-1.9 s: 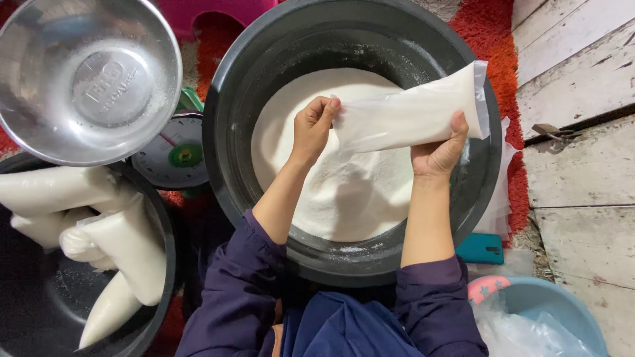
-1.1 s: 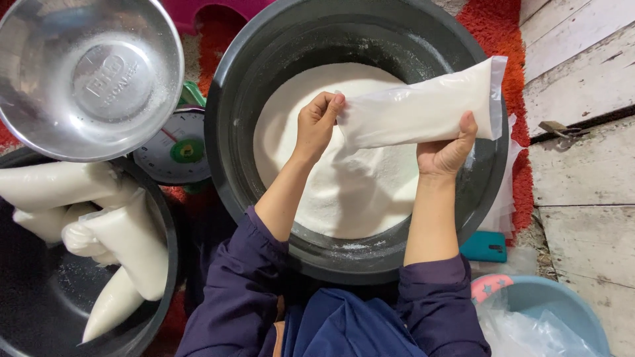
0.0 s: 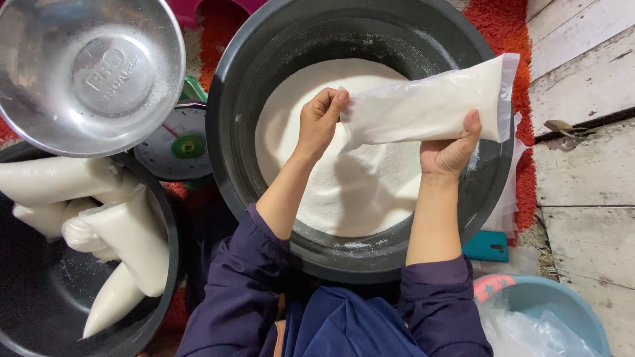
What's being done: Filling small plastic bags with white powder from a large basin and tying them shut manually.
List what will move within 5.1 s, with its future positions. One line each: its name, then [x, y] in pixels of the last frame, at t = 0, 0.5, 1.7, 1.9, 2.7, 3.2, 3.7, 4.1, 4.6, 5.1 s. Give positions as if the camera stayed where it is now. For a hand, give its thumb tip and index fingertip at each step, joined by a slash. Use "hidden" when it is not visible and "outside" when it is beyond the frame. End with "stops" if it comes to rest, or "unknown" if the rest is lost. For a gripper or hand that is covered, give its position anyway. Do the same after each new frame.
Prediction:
clear plastic powder bag: [429, 107] [428, 106] [431, 107] [431, 107] [429, 106] [423, 107] [415, 107] [412, 116] [393, 101] [404, 105]
left hand: [345, 92]/[349, 104] [345, 91]/[350, 105] [345, 92]/[350, 104] [344, 91]/[348, 103] [337, 90]/[342, 107] [331, 94]/[338, 107] [328, 93]/[334, 108] [343, 116]/[333, 96] [321, 98]/[313, 85] [331, 98]/[320, 79]
right hand: [478, 112]/[469, 95] [476, 111]/[469, 94] [473, 112]/[470, 92] [474, 113]/[469, 93] [481, 117]/[469, 91] [485, 116]/[473, 90] [452, 130]/[470, 117] [436, 149]/[445, 115] [453, 110]/[445, 123] [459, 107]/[446, 124]

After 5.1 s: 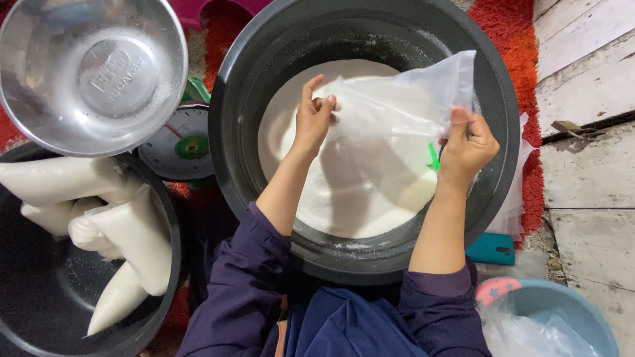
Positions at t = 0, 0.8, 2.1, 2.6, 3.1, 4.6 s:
clear plastic powder bag: [405, 104] [401, 103] [404, 103] [389, 124] [398, 123] [384, 98]
left hand: [331, 97]/[321, 78] [342, 104]/[338, 78] [345, 109]/[341, 79] [319, 89]/[324, 77] [347, 110]/[338, 73] [331, 90]/[334, 76]
right hand: [460, 105]/[447, 123] [454, 106]/[457, 102] [453, 102]/[454, 104] [441, 106]/[439, 114] [461, 103]/[454, 115] [441, 112]/[438, 111]

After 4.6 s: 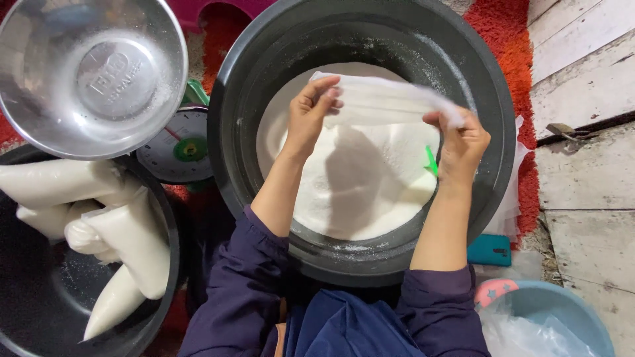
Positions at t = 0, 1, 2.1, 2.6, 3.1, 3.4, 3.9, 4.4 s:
clear plastic powder bag: [385, 100] [385, 99] [543, 164] hidden hidden hidden hidden hidden
clear plastic powder bag: [59, 181] [59, 181] [59, 181] [59, 181] [59, 181] [35, 174] [34, 174] outside
left hand: [332, 92]/[335, 78] [316, 84]/[324, 70] [330, 101]/[344, 106] [322, 104]/[333, 104] [198, 177]/[191, 158] [69, 205]/[48, 158] [88, 193]/[73, 149] outside
right hand: [441, 114]/[438, 113] [443, 122]/[446, 107] [554, 213]/[547, 202] [508, 223]/[503, 222] [527, 155]/[551, 155] [416, 119]/[434, 103] [397, 126]/[405, 110] [408, 119]/[415, 108]

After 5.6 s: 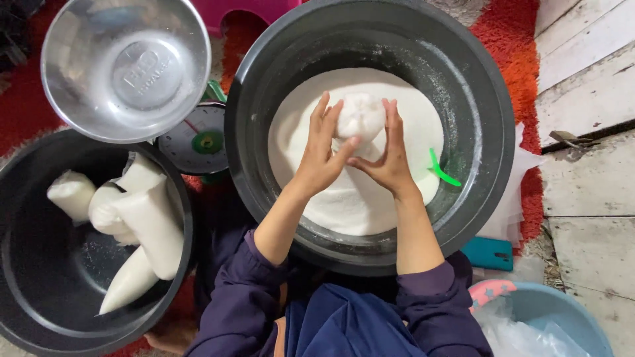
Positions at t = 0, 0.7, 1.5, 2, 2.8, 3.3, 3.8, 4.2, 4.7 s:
clear plastic powder bag: [360, 121] [363, 120] [364, 121] [366, 125] [371, 129] [374, 129] stops
left hand: [357, 137]/[343, 102] [356, 95]/[355, 100] [354, 114]/[353, 111] [359, 104]/[364, 110] [371, 120]/[372, 121] [374, 122]/[377, 126] [373, 126]/[376, 128] [371, 115]/[372, 116] [372, 122]/[371, 128]
right hand: [342, 161]/[395, 99] [344, 151]/[378, 96] [341, 144]/[374, 101] [385, 122]/[381, 113] [382, 122]/[381, 124] [383, 124]/[386, 120] [389, 128]/[401, 130] [387, 122]/[400, 118] [378, 124]/[396, 121]

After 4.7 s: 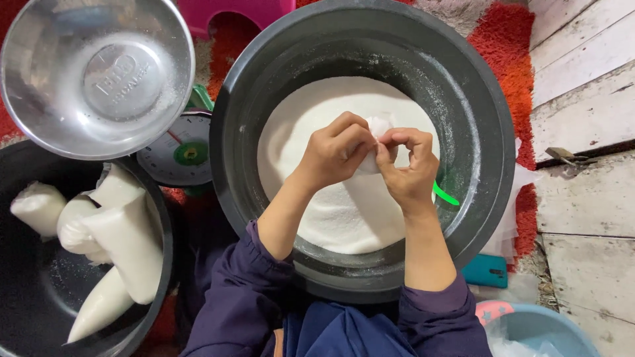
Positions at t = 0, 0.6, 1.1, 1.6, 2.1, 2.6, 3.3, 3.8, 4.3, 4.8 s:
clear plastic powder bag: [374, 142] [368, 144] [366, 144] [364, 146] [366, 150] [367, 153] [364, 154] [374, 158] [346, 139] [331, 137]
left hand: [371, 139]/[370, 145] [361, 142]/[369, 132] [358, 121]/[360, 121] [363, 122]/[366, 124] [364, 134]/[366, 125] [374, 139]/[386, 128] [351, 125]/[376, 136] [395, 174]/[395, 136] [310, 116]/[338, 127] [269, 127]/[305, 133]
right hand: [376, 140]/[395, 137] [381, 140]/[386, 139] [385, 134]/[389, 142] [377, 141]/[384, 137] [402, 139]/[413, 139] [412, 139]/[420, 140] [430, 138]/[432, 141] [383, 154]/[379, 141] [393, 140]/[362, 113] [380, 142]/[373, 118]

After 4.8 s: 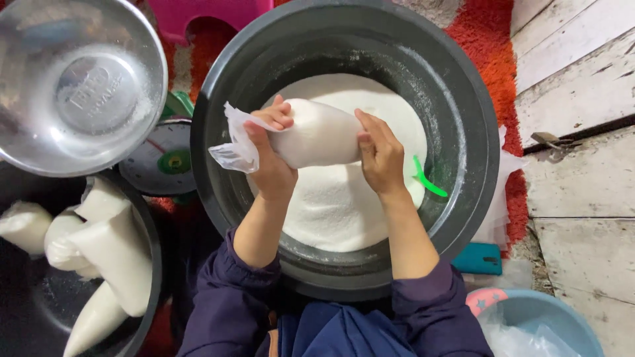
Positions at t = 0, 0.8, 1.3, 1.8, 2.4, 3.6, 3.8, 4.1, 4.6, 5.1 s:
clear plastic powder bag: [311, 134] [318, 136] [388, 126] [400, 122] [407, 120] [430, 119] [432, 119] stops
left hand: [244, 128]/[283, 131] [248, 142]/[287, 143] [317, 124]/[347, 123] [315, 106]/[327, 99] [315, 102]/[326, 94] [332, 109]/[338, 100] stops
right hand: [361, 135]/[354, 112] [382, 126]/[334, 125] [457, 115]/[419, 105] [477, 113]/[442, 115] [486, 111]/[453, 113] [506, 110]/[482, 103] [509, 110]/[485, 102] [514, 110]/[487, 101] stops

